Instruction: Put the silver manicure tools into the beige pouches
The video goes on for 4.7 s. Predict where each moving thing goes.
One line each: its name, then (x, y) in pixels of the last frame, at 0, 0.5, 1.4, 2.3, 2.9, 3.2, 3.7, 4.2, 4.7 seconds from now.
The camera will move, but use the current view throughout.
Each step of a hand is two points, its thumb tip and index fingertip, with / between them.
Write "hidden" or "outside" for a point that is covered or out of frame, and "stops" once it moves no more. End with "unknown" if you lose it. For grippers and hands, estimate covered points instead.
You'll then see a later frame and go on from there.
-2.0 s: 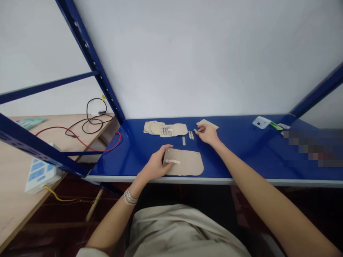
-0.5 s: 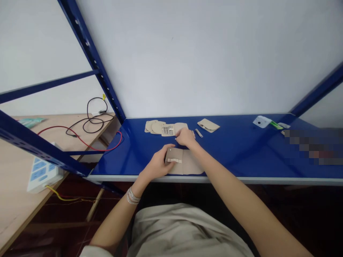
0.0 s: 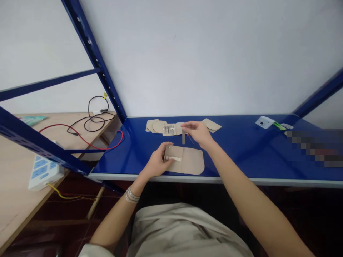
beige pouch with open flap: (184, 160) (181, 158) (182, 158) (182, 159) (181, 159) (182, 159) (180, 166) (168, 172) (170, 175)
flat silver nail file: (183, 138) (178, 147) (184, 144) (188, 137) stops
small silver nail clipper: (192, 132) (192, 132) (192, 132) (192, 132) (192, 131) (190, 126) (178, 150) stops
left hand: (174, 159)/(173, 144) (171, 156)/(170, 142) (170, 158)/(170, 143) (169, 159)/(170, 144) (170, 159)/(170, 143) (173, 157)/(170, 142) (170, 154)/(166, 144) (167, 152)/(167, 151) (168, 152)/(168, 153)
right hand: (182, 129)/(181, 128) (178, 139)/(178, 138) (184, 137)/(184, 135) (192, 133)/(194, 131) (190, 132)/(191, 129) (185, 129)/(188, 124) (176, 150)/(181, 150) (174, 150)/(174, 151) (177, 150)/(177, 152)

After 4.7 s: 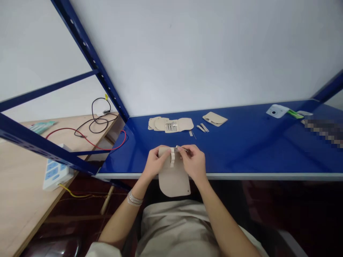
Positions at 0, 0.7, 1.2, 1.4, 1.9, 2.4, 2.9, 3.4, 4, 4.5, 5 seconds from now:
beige pouch with open flap: (174, 173) (172, 176) (171, 177) (170, 176) (165, 181) (164, 182) (170, 175) (176, 167) (176, 144) (178, 144) (180, 152)
small silver nail clipper: (179, 148) (177, 151) (176, 152) (175, 152) (173, 153) (172, 153) (171, 152) (169, 149) (162, 147) stops
slim silver nail clipper: (200, 128) (200, 128) (200, 128) (200, 128) (200, 128) (200, 128) (200, 128) (200, 128) (199, 127) (189, 122) (167, 138)
left hand: (171, 150)/(171, 151) (171, 151)/(169, 155) (171, 152)/(169, 155) (170, 152)/(168, 155) (170, 153)/(169, 157) (170, 153)/(169, 156) (168, 149)/(168, 154) (168, 147)/(169, 151) (165, 148)/(159, 142) (170, 150)/(166, 143) (171, 151)/(166, 142)
right hand: (180, 148)/(180, 150) (176, 153)/(173, 149) (177, 153)/(174, 150) (178, 153)/(173, 150) (177, 155)/(173, 153) (177, 157)/(171, 154) (177, 154)/(176, 154) (187, 140)/(186, 137) (197, 126)/(199, 125) (189, 123)/(188, 118) (166, 141)/(162, 135)

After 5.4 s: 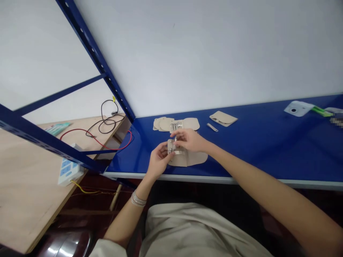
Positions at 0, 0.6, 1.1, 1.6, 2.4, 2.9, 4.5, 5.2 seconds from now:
slim silver nail clipper: (175, 141) (173, 142) (175, 145) (175, 148) (176, 149) (174, 155) stops
right hand: (174, 143)/(170, 138) (172, 144)/(169, 141) (173, 149)/(172, 148) (175, 150)/(174, 151) (178, 149)/(175, 148) (175, 148)/(172, 143) (177, 144)/(177, 142) (177, 144)/(176, 143)

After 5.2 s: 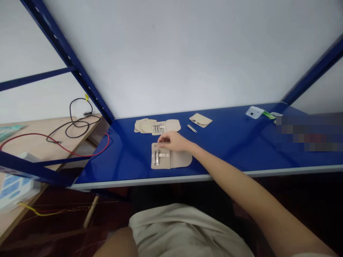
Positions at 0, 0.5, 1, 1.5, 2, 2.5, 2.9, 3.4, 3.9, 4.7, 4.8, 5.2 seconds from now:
beige pouch with open flap: (171, 156) (171, 156) (171, 152) (164, 153) (164, 157) stops
small silver nail clipper: (155, 157) (155, 157) (155, 147) (146, 154) stops
slim silver nail clipper: (158, 157) (158, 157) (158, 147) (150, 154) (149, 156) (150, 155) (150, 156) stops
large silver nail clipper: (192, 128) (192, 128) (192, 128) (189, 126) (154, 141) (155, 142) (155, 148) (153, 149) stops
right hand: (158, 147)/(158, 145) (159, 147)/(158, 146) (159, 140)/(159, 139) (189, 128)/(191, 127) (154, 147)/(157, 141) (154, 147)/(152, 138) (153, 150)/(151, 141) (151, 152)/(150, 146) (156, 152)/(152, 143) stops

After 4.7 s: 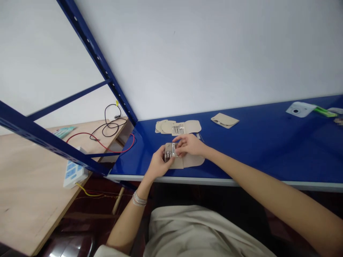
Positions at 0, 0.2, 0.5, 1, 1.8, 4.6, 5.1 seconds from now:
small silver nail clipper: (166, 155) (166, 155) (166, 155) (167, 154) hidden (173, 156) (173, 156)
slim silver nail clipper: (168, 155) (168, 155) (169, 155) (170, 154) hidden (176, 157) (176, 157)
large silver nail clipper: (174, 150) (174, 150) (175, 150) (177, 152) (177, 152) (179, 157) (179, 157)
right hand: (174, 153)/(173, 144) (173, 153)/(172, 144) (175, 153)/(172, 142) (179, 155)/(176, 152) (181, 151)/(178, 149) (194, 127)/(193, 127) (195, 126)/(194, 126)

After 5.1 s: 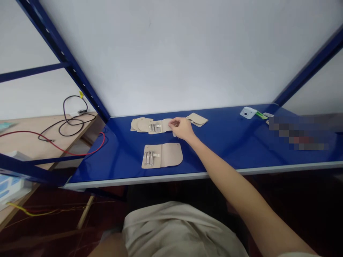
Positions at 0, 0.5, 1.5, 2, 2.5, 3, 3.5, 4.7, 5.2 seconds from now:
flat silver nail file: hidden (174, 134) (176, 133) (171, 133) (170, 133) (170, 134) (170, 135) (166, 131) (156, 141)
small silver nail clipper: (146, 158) (146, 158) (146, 153) (147, 150) (145, 154) (142, 152) (143, 155) stops
slim silver nail clipper: (148, 158) (148, 158) (149, 154) (150, 150) (148, 154) (146, 152) (146, 154) stops
right hand: (170, 125)/(170, 125) (177, 135)/(176, 131) (179, 134)/(178, 133) (175, 135)/(175, 134) (174, 135)/(173, 134) (175, 134)/(174, 133) (175, 133)/(174, 133) (164, 125)/(163, 122) (157, 134)/(158, 131)

